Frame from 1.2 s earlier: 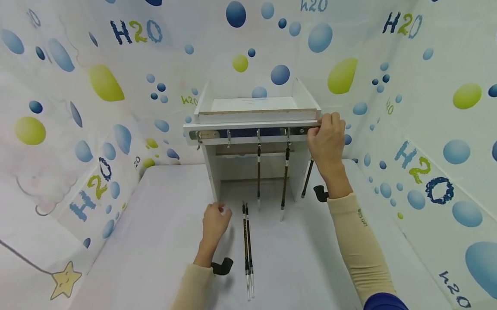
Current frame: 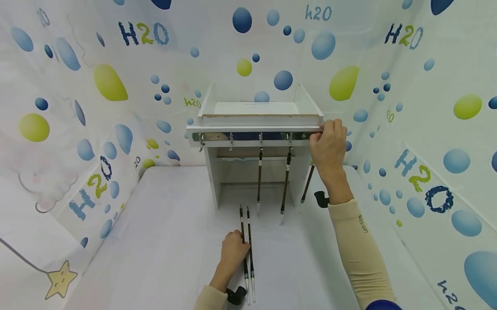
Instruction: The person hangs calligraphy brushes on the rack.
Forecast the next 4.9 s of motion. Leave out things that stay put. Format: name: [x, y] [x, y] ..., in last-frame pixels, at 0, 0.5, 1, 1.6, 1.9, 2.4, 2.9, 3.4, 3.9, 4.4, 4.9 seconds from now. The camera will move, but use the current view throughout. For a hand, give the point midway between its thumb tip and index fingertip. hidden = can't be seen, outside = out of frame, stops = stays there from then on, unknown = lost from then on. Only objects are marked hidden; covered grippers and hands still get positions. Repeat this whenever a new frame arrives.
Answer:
dark brown calligraphy brush: [245, 252] [243, 252] [240, 241] [237, 226] [235, 220] [231, 212] [231, 210] [230, 206] [232, 194] [232, 184] [233, 181]
left hand: [238, 243] [237, 241] [235, 234] [232, 218] [231, 212] [226, 204] [226, 201] [226, 200] [227, 194] [229, 188] [230, 185]

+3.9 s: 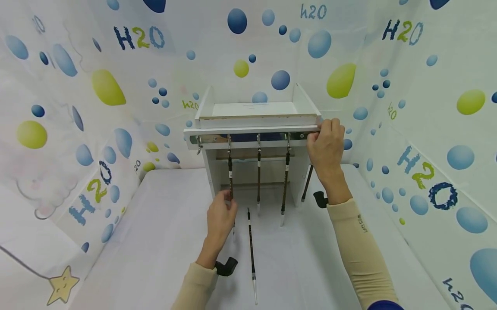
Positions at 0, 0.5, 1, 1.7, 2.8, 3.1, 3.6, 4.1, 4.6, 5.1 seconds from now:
dark brown calligraphy brush: [231, 196] [232, 186] stops
dark brown calligraphy brush: [252, 253] [252, 253] [252, 253] [252, 253] [252, 253] [252, 253] [252, 253] [251, 253] [249, 252] [248, 242]
left hand: [226, 197] [228, 190] [229, 187] [225, 186] [242, 238] [245, 244] [246, 246] [245, 247] [243, 245] [241, 239]

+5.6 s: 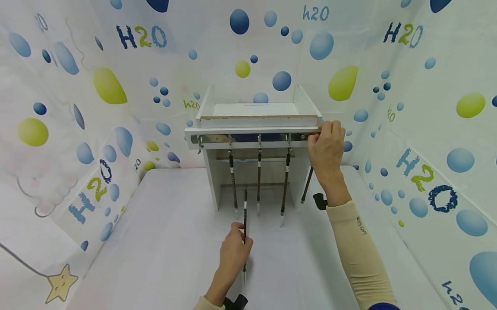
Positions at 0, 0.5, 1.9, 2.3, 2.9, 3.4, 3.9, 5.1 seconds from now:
dark brown calligraphy brush: [245, 237] [235, 224] [207, 203] [207, 203] [206, 203] [205, 203] [206, 202] [207, 189]
left hand: [240, 233] [229, 222] [201, 203] [201, 202] [199, 201] [199, 201] [200, 203] [203, 193]

